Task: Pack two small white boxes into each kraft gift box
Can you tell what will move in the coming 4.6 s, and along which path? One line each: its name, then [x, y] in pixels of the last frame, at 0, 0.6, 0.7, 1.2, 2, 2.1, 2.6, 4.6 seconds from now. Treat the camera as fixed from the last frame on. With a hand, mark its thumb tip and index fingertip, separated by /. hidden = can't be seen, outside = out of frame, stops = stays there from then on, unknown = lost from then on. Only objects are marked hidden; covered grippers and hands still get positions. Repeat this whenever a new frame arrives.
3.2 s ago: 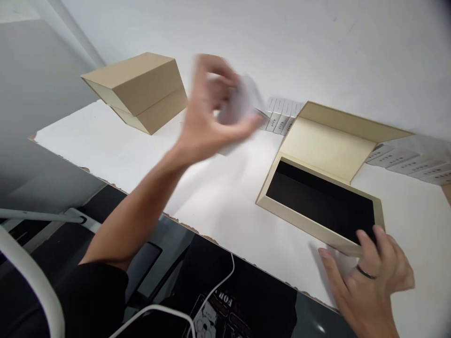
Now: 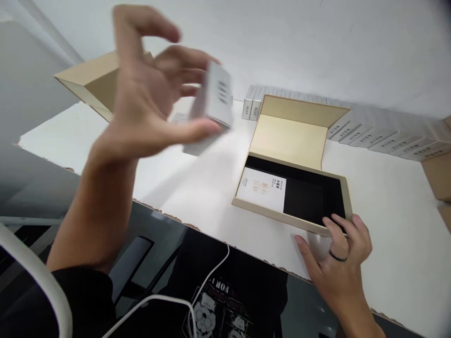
small white box: hidden [315, 193] [314, 192] [303, 188] [305, 196] [304, 198] [311, 206] hidden
small white box: [183, 125] [183, 125] [183, 125] [183, 125] [183, 125] [183, 125] [179, 123] [340, 213]
right hand: [298, 233]/[326, 216] [301, 233]/[343, 223] [303, 235]/[345, 223] [297, 188]/[302, 183] [303, 206]/[294, 199] [299, 210]/[297, 203] [299, 208]/[287, 200] [419, 336]/[435, 292]

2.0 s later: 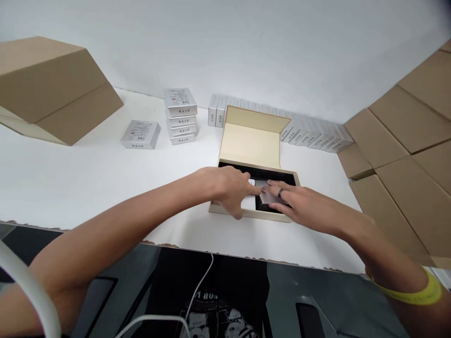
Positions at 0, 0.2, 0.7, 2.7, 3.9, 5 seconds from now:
small white box: [141, 134] [141, 134] [141, 136] [295, 204] [281, 205] [282, 199]
left hand: [241, 217]/[254, 198] [242, 217]/[253, 200] [164, 145]/[131, 128] [294, 252]/[301, 212] [252, 223]/[265, 194] [201, 106]/[208, 118]
right hand: [270, 203]/[263, 198] [267, 207]/[265, 201] [267, 205]/[257, 200] [351, 279]/[353, 245] [266, 220]/[266, 201] [352, 129]/[320, 142]

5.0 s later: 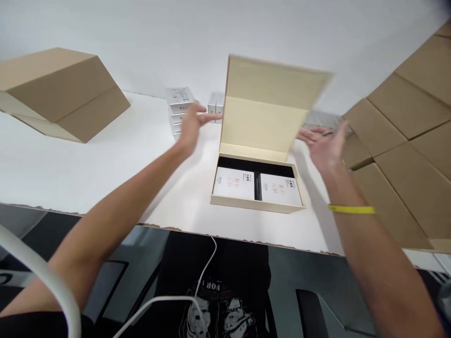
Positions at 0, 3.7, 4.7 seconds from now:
left hand: [199, 101]/[206, 113] [142, 191]/[140, 188] [145, 196]/[144, 187]
right hand: [345, 118]/[315, 132] [298, 159]/[310, 154] [208, 110]/[230, 96]

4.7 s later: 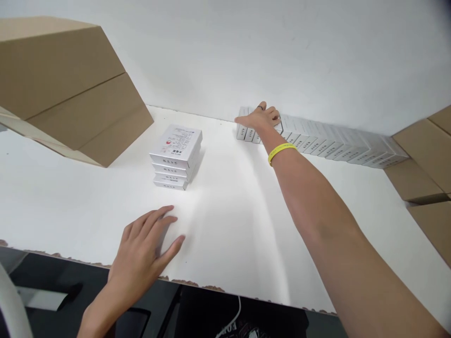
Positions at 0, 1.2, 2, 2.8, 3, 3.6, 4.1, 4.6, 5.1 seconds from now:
small white box: [242, 126] [239, 127] hidden [289, 221] [297, 231] [297, 224] [319, 257] [313, 277] [306, 271]
small white box: [250, 130] [248, 130] hidden [294, 203] [303, 212] [305, 209] [310, 231] [308, 251] [301, 247]
small white box: [259, 131] [257, 131] hidden [303, 192] [310, 198] [311, 199] [308, 217] [307, 232] [300, 231]
small white box: [267, 131] [266, 131] hidden [310, 182] [314, 187] [312, 187] [300, 201] [305, 213] [296, 214]
left hand: [179, 235]/[176, 222] [179, 235]/[176, 222] [179, 235]/[176, 222] [180, 232]/[176, 220] [179, 230]/[176, 219] [179, 230]/[176, 218] [280, 294]/[262, 214] [290, 293]/[301, 228] [279, 290]/[296, 221]
right hand: [236, 124]/[260, 109] [230, 117]/[257, 108] unknown

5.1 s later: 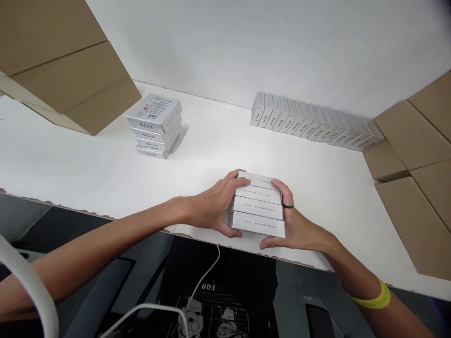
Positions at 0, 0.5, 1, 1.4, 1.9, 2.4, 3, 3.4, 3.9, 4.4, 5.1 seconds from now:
small white box: [259, 224] [258, 224] [260, 225] [261, 225] [261, 224] [261, 230] [261, 232] stops
small white box: [259, 207] [259, 208] [260, 208] [261, 208] [261, 207] [260, 213] stops
small white box: [259, 193] [260, 194] [259, 194] [260, 193] [259, 192] [259, 197] [259, 199] [259, 199] [264, 198] [279, 200] [280, 202]
small white box: [259, 180] [259, 181] [260, 181] [260, 181] [259, 180] [258, 185] [257, 186] [257, 187] [262, 184] [274, 182] [273, 185]
left hand: [237, 241]/[254, 184] [240, 245]/[255, 182] [239, 245]/[254, 183] [244, 245]/[255, 183] [244, 242]/[255, 183] [246, 243]/[252, 185] [242, 249]/[255, 211] [236, 239]/[253, 219] [235, 238]/[252, 218] [232, 236]/[247, 219] [236, 234]/[247, 219]
right hand: [259, 248]/[269, 180] [258, 243]/[269, 180] [258, 242]/[269, 180] [259, 240]/[270, 179] [259, 239]/[272, 180] [259, 245]/[271, 185] [263, 258]/[274, 185] [299, 231]/[270, 190] [290, 230]/[276, 193] [306, 230]/[299, 199] [332, 244]/[319, 209]

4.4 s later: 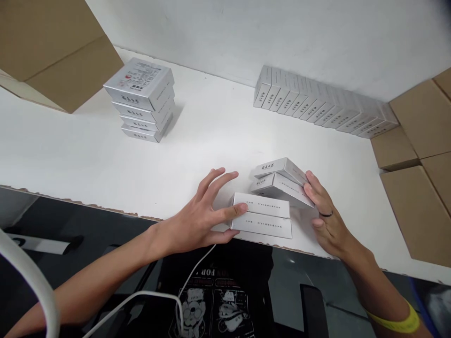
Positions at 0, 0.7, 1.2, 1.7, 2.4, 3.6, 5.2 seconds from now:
small white box: [282, 189] [283, 191] [299, 191] [278, 188] [269, 188] [266, 188] [264, 187]
small white box: [280, 170] [279, 172] [279, 172] [278, 171] [267, 168] [288, 172] [239, 166]
left hand: [232, 225]/[250, 209] [236, 224]/[250, 210] [239, 226]/[250, 209] [242, 233]/[250, 212] [249, 228]/[249, 210] [247, 227]/[269, 201] [243, 224]/[268, 197]
right hand: [310, 220]/[306, 188] [337, 234]/[327, 199] [321, 244]/[326, 203] [319, 251]/[312, 192] [306, 227]/[290, 176] [322, 227]/[316, 175] unknown

